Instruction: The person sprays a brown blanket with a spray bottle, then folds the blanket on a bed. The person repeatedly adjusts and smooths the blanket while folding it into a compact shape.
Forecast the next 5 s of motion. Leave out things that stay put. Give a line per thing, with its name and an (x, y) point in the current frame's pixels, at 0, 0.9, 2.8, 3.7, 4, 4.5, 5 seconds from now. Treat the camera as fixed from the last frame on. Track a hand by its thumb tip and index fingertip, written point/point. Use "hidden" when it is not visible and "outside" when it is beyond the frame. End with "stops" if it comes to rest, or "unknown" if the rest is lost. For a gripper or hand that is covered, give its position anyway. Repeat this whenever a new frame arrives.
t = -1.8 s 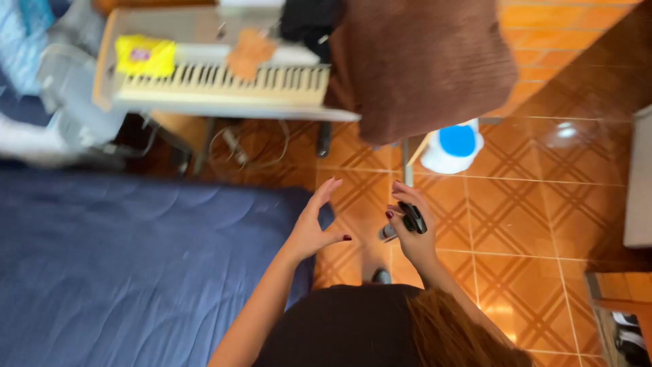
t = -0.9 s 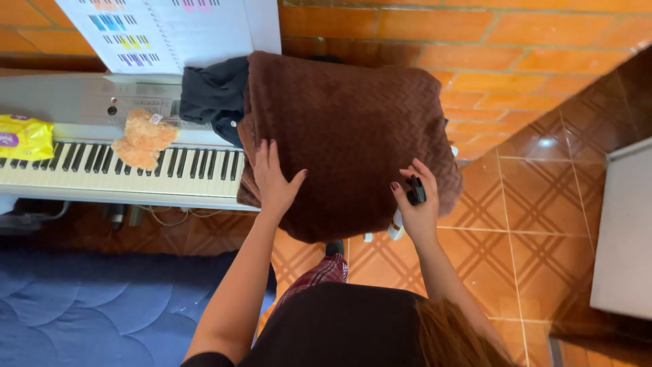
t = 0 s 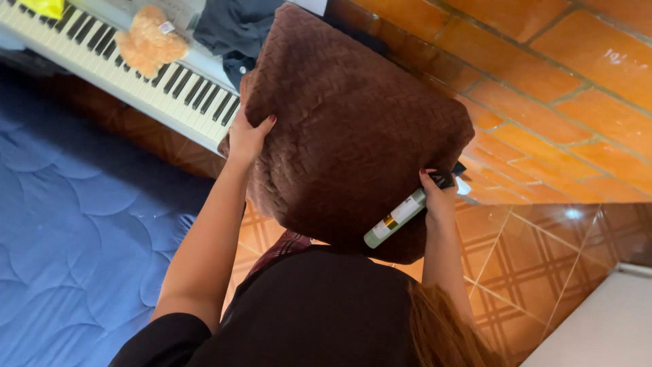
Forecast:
brown textured blanket: (351, 133) (350, 141) outside outside outside outside outside
green spray bottle with black trigger: (401, 214) (411, 220) hidden outside outside outside (3, 326)
left hand: (278, 115)/(257, 100) (265, 136)/(263, 107) outside outside outside outside outside/(1, 335)

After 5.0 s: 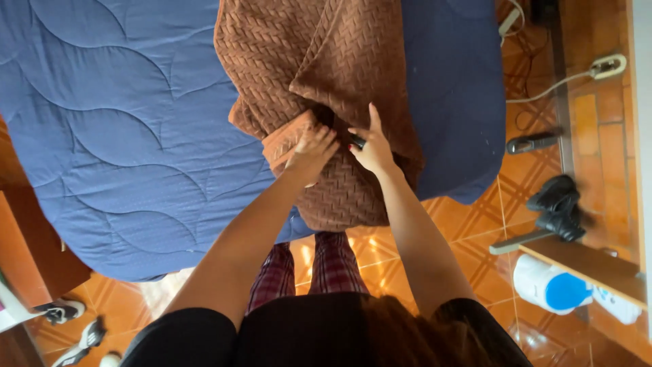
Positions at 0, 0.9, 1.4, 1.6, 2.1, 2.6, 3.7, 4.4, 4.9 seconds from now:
brown textured blanket: (321, 107) (354, 122) (348, 138) (346, 139) (345, 111) (354, 95) stops
green spray bottle with black trigger: (357, 143) (394, 191) (371, 258) (381, 265) (421, 237) (523, 214) (458, 127) outside outside
left hand: (316, 182)/(336, 143) (264, 234)/(263, 208) (236, 253)/(236, 233) (233, 255)/(233, 234) (297, 232)/(294, 196) (391, 212)/(382, 189) (445, 181)/(391, 144) outside outside
right hand: (353, 147)/(352, 130) (399, 148)/(415, 148) (363, 229)/(371, 229) (392, 234)/(402, 244) (439, 219)/(448, 216) (550, 206)/(559, 202) (466, 129)/(469, 124) outside outside

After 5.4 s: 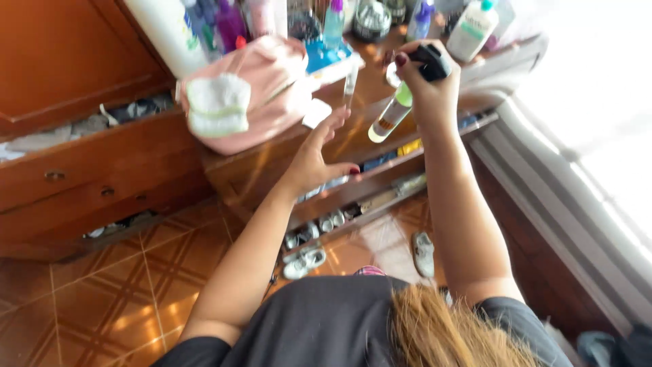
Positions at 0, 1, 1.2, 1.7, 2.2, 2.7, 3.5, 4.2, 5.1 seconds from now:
green spray bottle with black trigger: (397, 107) (376, 37) (376, 37) hidden hidden hidden hidden hidden hidden
left hand: (359, 166)/(347, 108) (359, 101)/(320, 79) (312, 167)/(267, 162) outside outside outside outside outside outside
right hand: (399, 52)/(402, 51) (378, 81)/(382, 35) (299, 176)/(271, 161) outside outside outside outside outside outside

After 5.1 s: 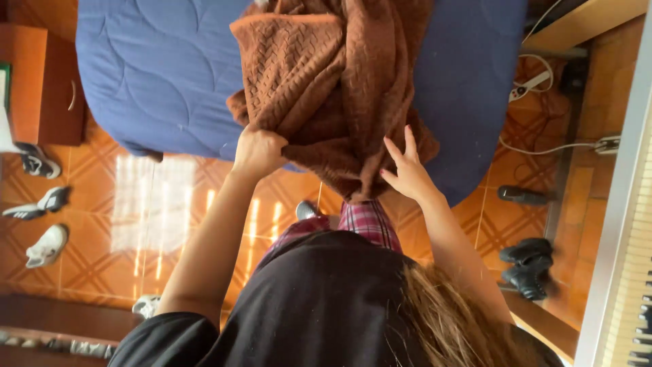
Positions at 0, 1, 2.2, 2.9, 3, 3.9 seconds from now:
brown textured blanket: (331, 92) (304, 114) (329, 121) (334, 108) (319, 102) (334, 128)
left hand: (283, 151)/(281, 149) (322, 174)/(301, 142) (254, 112)/(242, 130) (237, 100)/(215, 118) (215, 92)/(200, 125) (353, 165)/(322, 73)
right hand: (387, 173)/(387, 139) (392, 126)/(376, 124) (479, 153)/(495, 120) (491, 130)/(495, 131) (438, 125)/(439, 128) (442, 124)/(456, 100)

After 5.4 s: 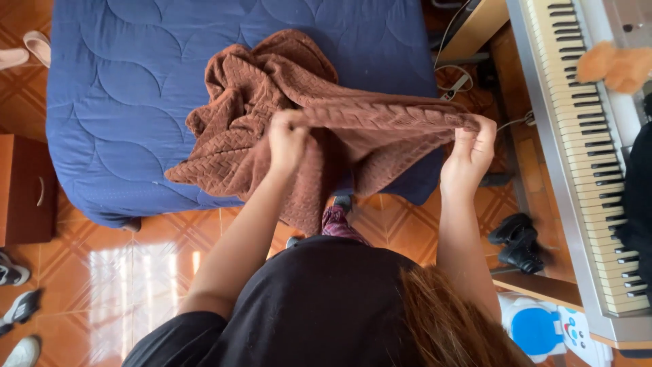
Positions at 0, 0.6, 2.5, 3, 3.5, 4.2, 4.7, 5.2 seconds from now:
brown textured blanket: (301, 122) (353, 95) (351, 33) (313, 98) (307, 130) (321, 102) (325, 80) (340, 87)
left hand: (300, 128)/(305, 120) (210, 18)/outside outside (338, 134)/(326, 112) (342, 182)/(344, 147) (343, 106)/(346, 103) (334, 81)/(334, 82) unknown
right hand: (469, 121)/(463, 120) outside/(638, 132) unknown

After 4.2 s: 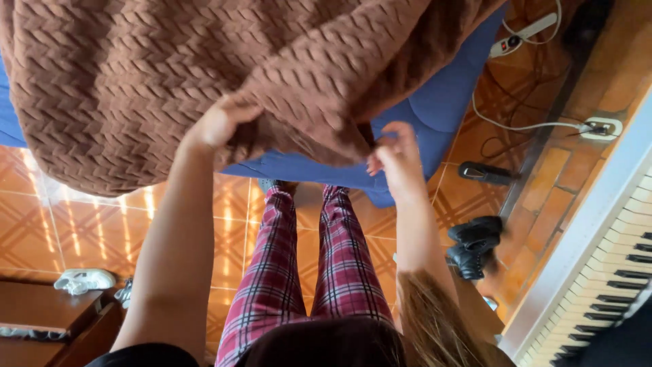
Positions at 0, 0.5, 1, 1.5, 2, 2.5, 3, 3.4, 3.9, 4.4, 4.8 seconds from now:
brown textured blanket: (234, 76) (229, 54) (269, 67) (251, 100) (247, 40) (71, 314) (243, 131) (245, 130) (253, 104) (309, 77) (340, 67)
left hand: (269, 106)/(278, 99) (228, 84)/(234, 81) unknown
right hand: (375, 143)/(384, 128) (327, 128)/(328, 95) (396, 169)/(394, 152) (346, 196)/(362, 158) (341, 213)/(343, 203) outside (445, 349)/(459, 316) (509, 276)/(500, 258) (410, 257)/(411, 241) (482, 65)/(486, 36) outside

